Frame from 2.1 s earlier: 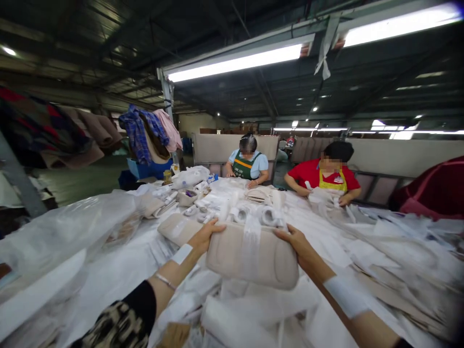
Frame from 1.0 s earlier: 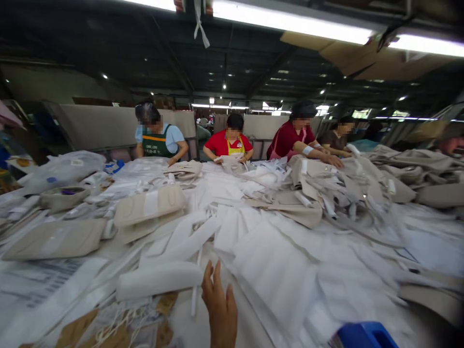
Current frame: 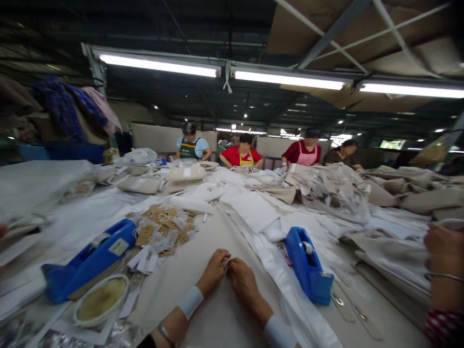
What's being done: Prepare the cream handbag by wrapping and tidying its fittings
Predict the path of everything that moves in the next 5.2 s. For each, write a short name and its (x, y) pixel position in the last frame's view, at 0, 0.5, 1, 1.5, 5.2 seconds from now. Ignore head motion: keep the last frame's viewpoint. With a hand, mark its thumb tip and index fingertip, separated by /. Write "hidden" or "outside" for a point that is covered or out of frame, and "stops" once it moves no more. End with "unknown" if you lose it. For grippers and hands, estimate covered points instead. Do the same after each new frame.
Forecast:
white wrapping sheet: (252, 209) (252, 209) (258, 200) (253, 202) hidden
left hand: (226, 267)/(234, 259) (230, 255)/(237, 254) stops
right hand: (236, 272)/(227, 275) (245, 226)/(243, 217) (254, 209)/(242, 200) (262, 191)/(252, 186) unknown

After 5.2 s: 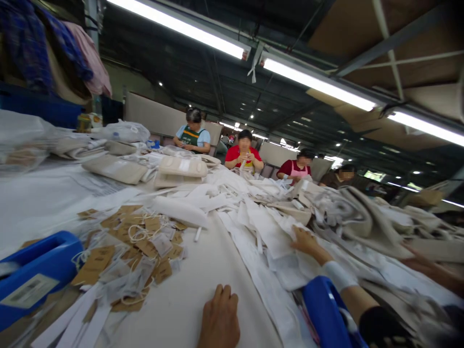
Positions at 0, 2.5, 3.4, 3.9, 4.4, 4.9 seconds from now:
left hand: (229, 311)/(238, 310) outside outside/(163, 326) outside outside outside

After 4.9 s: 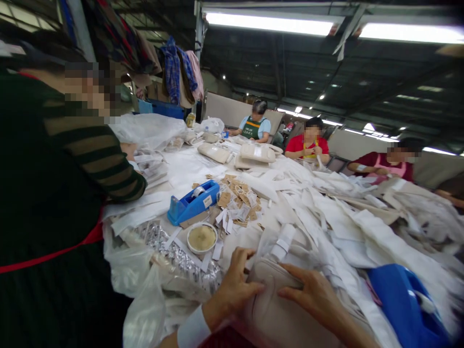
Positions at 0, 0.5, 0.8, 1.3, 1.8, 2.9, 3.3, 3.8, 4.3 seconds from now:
cream handbag with coiled straps: (294, 311) (304, 320) (316, 322) (312, 306) (306, 305) (301, 302) (302, 305) (298, 304) (294, 299)
left hand: (263, 290)/(260, 258) (284, 281)/(273, 255) (281, 278)/(271, 255) (285, 270)/(270, 246) (283, 270)/(276, 258) (278, 256)/(270, 255) (278, 256)/(269, 255) (286, 248)/(280, 232) (281, 234)/(280, 222)
right hand: (282, 287)/(274, 270) (286, 287)/(285, 269) (383, 302)/(377, 287) (365, 324)/(365, 291) (352, 303)/(351, 288) (329, 268)/(336, 262) (330, 265)/(331, 252) (296, 276)/(287, 257) (293, 274)/(289, 260)

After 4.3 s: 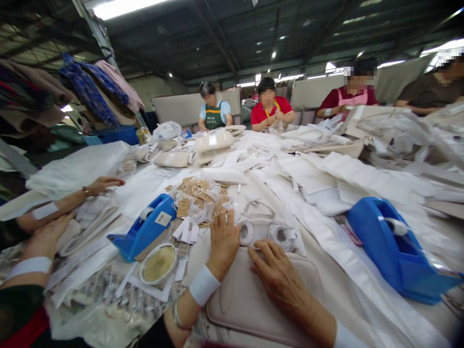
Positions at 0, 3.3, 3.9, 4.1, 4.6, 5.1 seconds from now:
cream handbag with coiled straps: (261, 293) (245, 237) (270, 261) stops
brown hang tag with string: hidden (200, 177) (280, 196) (261, 192) (249, 199) (252, 194)
left hand: (238, 224)/(234, 212) (255, 195)/(259, 189) (255, 176)/(258, 179) (260, 177)/(258, 182) (250, 173)/(249, 178) (247, 174)/(246, 177)
right hand: (255, 265)/(247, 251) (201, 152)/(208, 151) (256, 164)/(257, 164) (254, 171)/(254, 170) (261, 187)/(249, 178) (262, 184)/(259, 184)

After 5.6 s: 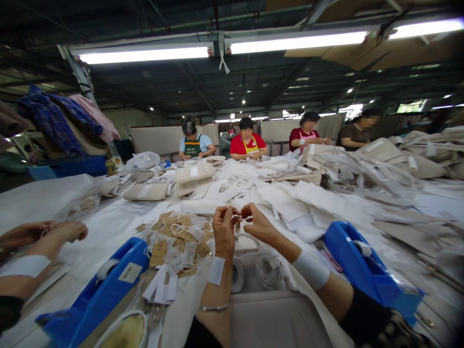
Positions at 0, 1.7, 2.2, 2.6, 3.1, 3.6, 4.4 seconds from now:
brown hang tag with string: (236, 223) hidden hidden hidden hidden hidden (251, 234)
left hand: (232, 208)/(231, 211) (246, 241)/(249, 242) (250, 245)/(249, 238) (251, 245)/(246, 235) (249, 237)/(251, 229) (248, 233)/(248, 227) (241, 225)/(235, 221)

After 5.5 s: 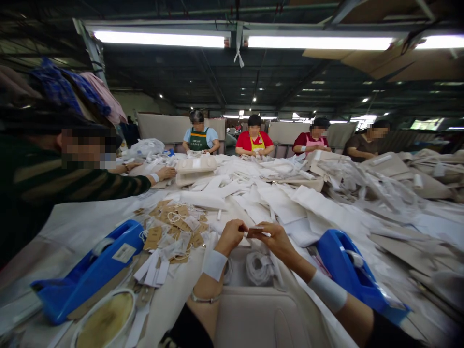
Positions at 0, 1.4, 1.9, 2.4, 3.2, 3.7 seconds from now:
long white wrapping strip: hidden (314, 279) (314, 279) (317, 295) (325, 309) (284, 329)
left hand: (241, 234)/(249, 232) (240, 233)/(247, 235) (241, 233)/(247, 234) (241, 231)/(248, 234) (265, 249)/(265, 247) (262, 248)/(255, 243)
right hand: (252, 234)/(248, 236) (316, 337)/(286, 318) (303, 268)/(295, 277) (310, 256)/(305, 257) (282, 236)/(288, 239) outside

